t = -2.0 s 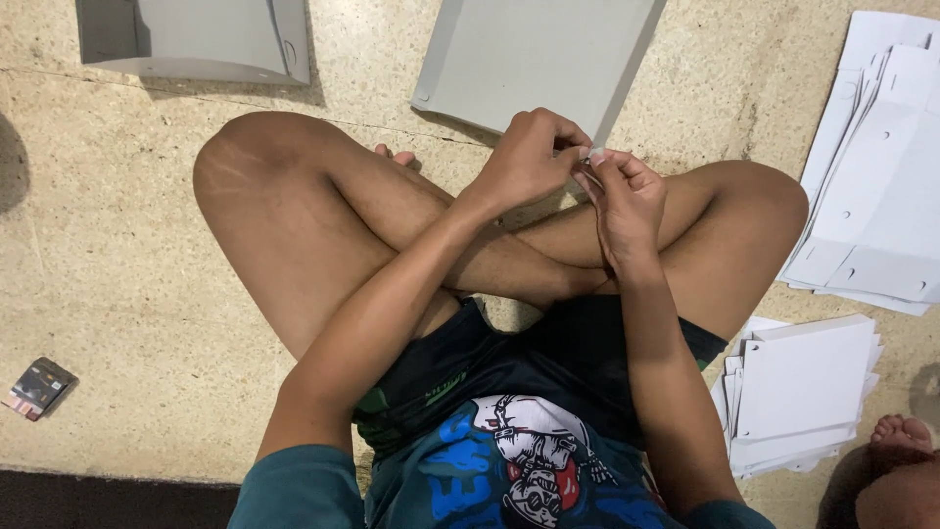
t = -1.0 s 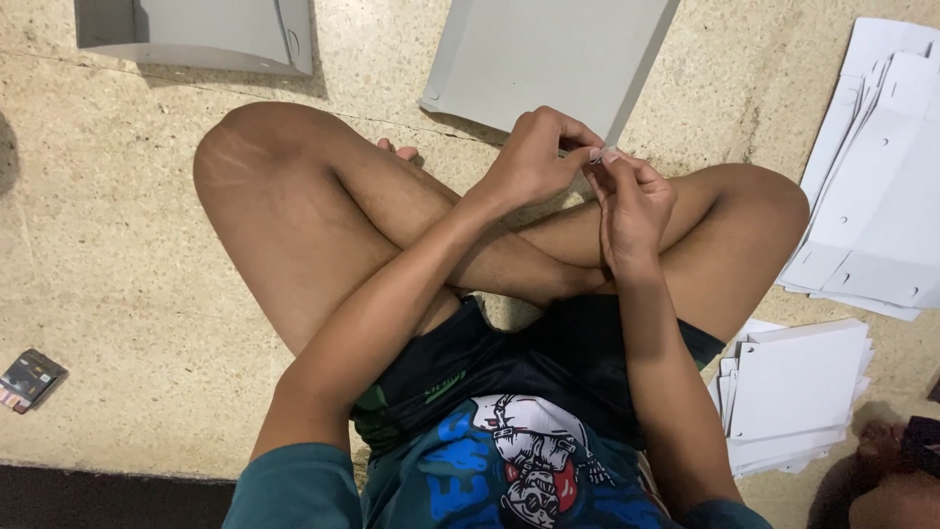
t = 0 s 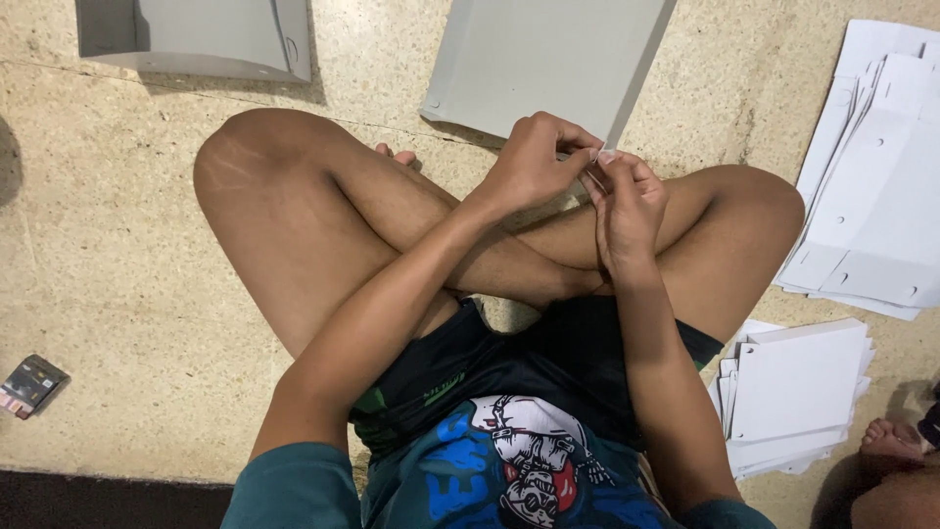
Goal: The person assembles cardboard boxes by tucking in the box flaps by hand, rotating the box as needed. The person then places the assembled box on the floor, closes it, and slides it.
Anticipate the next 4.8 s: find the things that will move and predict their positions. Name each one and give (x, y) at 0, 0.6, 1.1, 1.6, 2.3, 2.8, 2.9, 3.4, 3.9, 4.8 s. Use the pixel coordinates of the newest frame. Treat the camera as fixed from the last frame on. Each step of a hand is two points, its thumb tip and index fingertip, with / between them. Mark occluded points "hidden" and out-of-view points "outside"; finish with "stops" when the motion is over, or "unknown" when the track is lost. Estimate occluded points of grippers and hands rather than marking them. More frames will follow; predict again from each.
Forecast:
shallow gray and white cardboard box lid: (549, 51) (531, 51) (533, 47) (540, 44) (593, 27) (657, 6) (645, 8) (656, 49) (660, 19) (648, 89)
left hand: (589, 152)/(601, 150) (581, 137)/(594, 134) (579, 137)/(598, 134) (575, 144)/(591, 115) (610, 170)/(601, 154) (562, 102)/(579, 86) (541, 87)/(555, 77) (551, 100)/(537, 58) (540, 99)/(527, 74) (587, 166)/(584, 148)
right hand: (606, 155)/(606, 158) (589, 162)/(601, 143) (594, 160)/(604, 141) (586, 166)/(606, 125) (584, 167)/(606, 134) (637, 167)/(639, 135) (654, 149)/(650, 126) (713, 119)/(749, 75) (719, 95)/(739, 60) (634, 220)/(648, 192)

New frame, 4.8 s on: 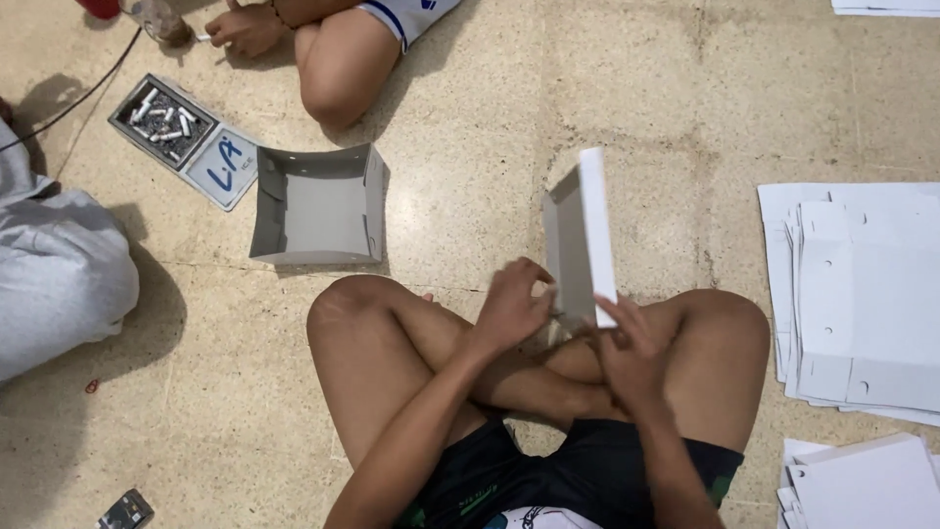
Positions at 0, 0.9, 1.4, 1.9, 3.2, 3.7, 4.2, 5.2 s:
shallow gray and white cardboard box lid: (577, 242) (534, 229) (521, 228) (515, 232) (510, 229) (512, 233) (513, 233) (505, 237)
left hand: (550, 291)/(550, 282) (590, 306)/(588, 303) (585, 293)/(584, 291) (584, 293)/(586, 289) (576, 289)/(581, 285) (572, 289)/(580, 290) (576, 292)/(581, 290) (568, 280)/(575, 275)
right hand: (594, 326)/(592, 302) (572, 301)/(612, 266) (575, 297)/(602, 268) (578, 295)/(602, 265) (589, 291)/(591, 289) (587, 293)/(593, 293) (586, 293)/(593, 295) (572, 292)/(577, 281)

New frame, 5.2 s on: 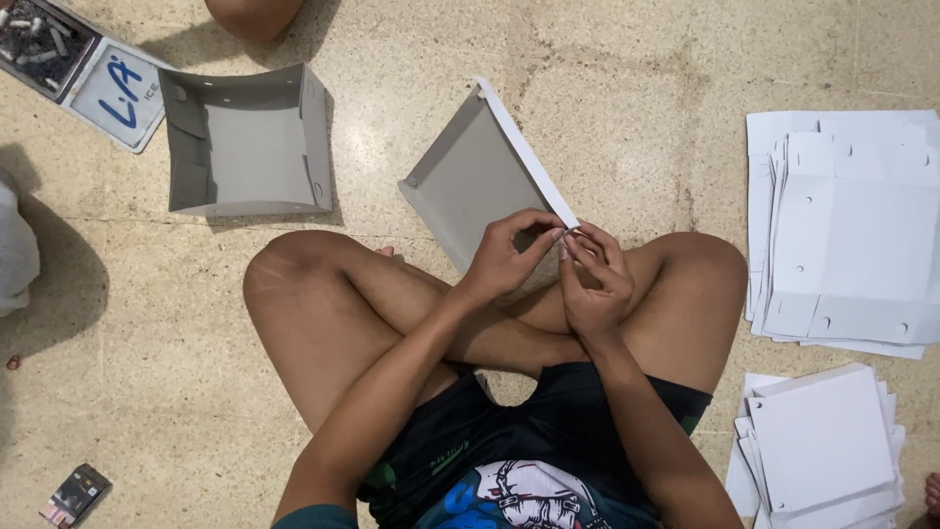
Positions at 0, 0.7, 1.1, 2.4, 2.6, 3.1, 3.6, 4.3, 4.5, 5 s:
shallow gray and white cardboard box lid: (485, 184) (481, 187) (499, 175) (546, 182) (543, 176) (513, 185) (530, 169) (515, 167) (510, 166) (520, 166)
left hand: (557, 233)/(564, 226) (553, 239)/(560, 235) (557, 248)/(567, 247) (547, 281)/(564, 250) (541, 284)/(553, 245) (541, 255)/(554, 247) (555, 263)/(566, 245) (559, 249)/(558, 243) (556, 241)/(551, 238) (544, 248)/(560, 234)
right hand: (560, 246)/(567, 234) (559, 246)/(573, 230) (589, 242)/(579, 240) (634, 225)/(657, 199) (630, 224)/(629, 216) (571, 248)/(577, 230) (585, 246)/(587, 213) (576, 243)/(564, 227) (578, 239)/(560, 227) (587, 230)/(576, 206)

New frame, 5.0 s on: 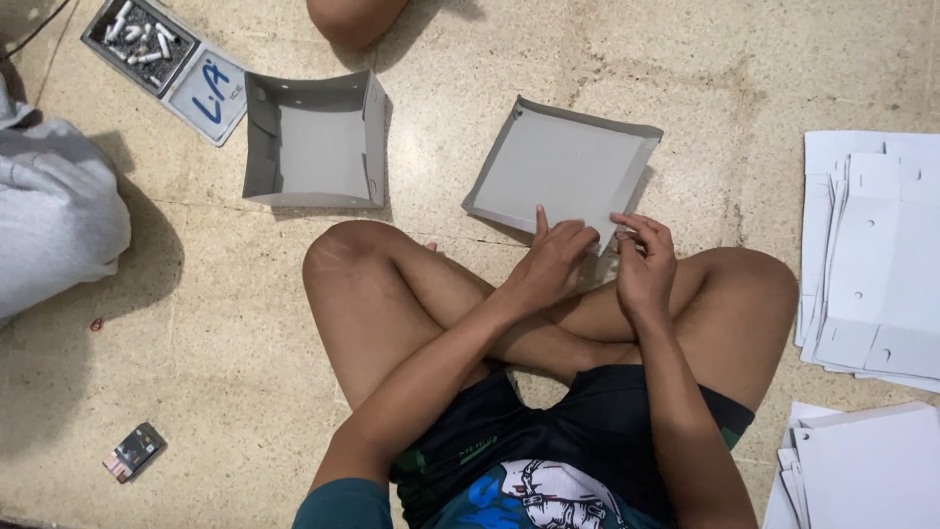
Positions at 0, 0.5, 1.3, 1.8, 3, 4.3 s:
shallow gray and white cardboard box lid: (561, 173) (587, 195) (607, 213) (605, 179) (571, 179) (591, 179)
left hand: (579, 254)/(596, 242) (581, 266)/(599, 261) (577, 263)/(569, 261) (532, 204)/(534, 202) (502, 201)/(486, 175) (513, 203)/(507, 191)
right hand: (623, 238)/(613, 214) (659, 235)/(712, 223) (688, 233)/(700, 219) (672, 238)/(680, 216) (632, 264)/(628, 232) (650, 239)/(659, 221)

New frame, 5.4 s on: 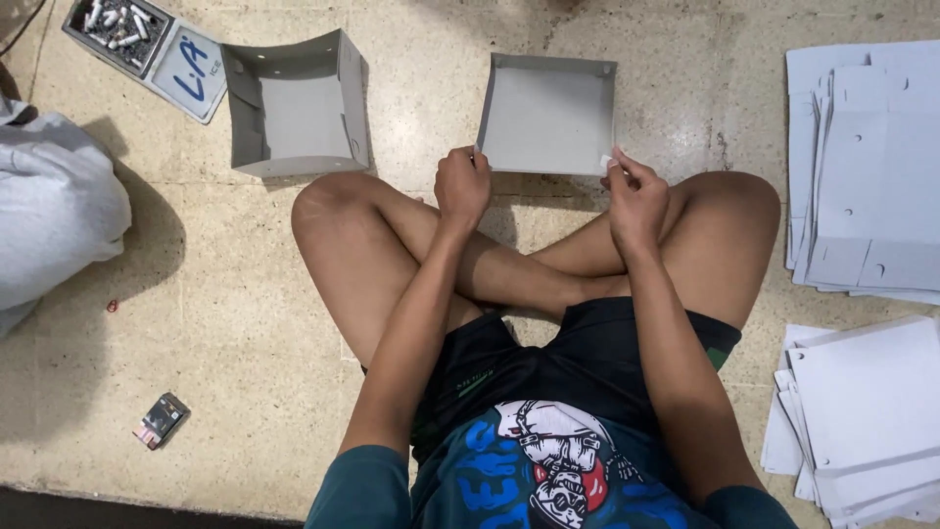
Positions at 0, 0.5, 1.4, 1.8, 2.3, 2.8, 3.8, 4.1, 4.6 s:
shallow gray and white cardboard box lid: (546, 116) (560, 107) (562, 109) (561, 114) (592, 115) (563, 127) (537, 104) (534, 104) (527, 112)
left hand: (475, 157)/(474, 154) (514, 160)/(485, 143) (497, 154)/(493, 141) (496, 153)/(491, 138) (541, 193)/(546, 186) (549, 219)/(555, 208) (553, 186)/(558, 178) (549, 180)/(555, 171) (551, 188)/(557, 180)
right hand: (612, 165)/(617, 149) (603, 167)/(631, 136) (629, 157)/(635, 137) (626, 157)/(632, 140) (600, 166)/(630, 152) (563, 195)/(568, 204) (570, 185)/(578, 177) (570, 180)/(572, 180) (563, 184)/(562, 183)

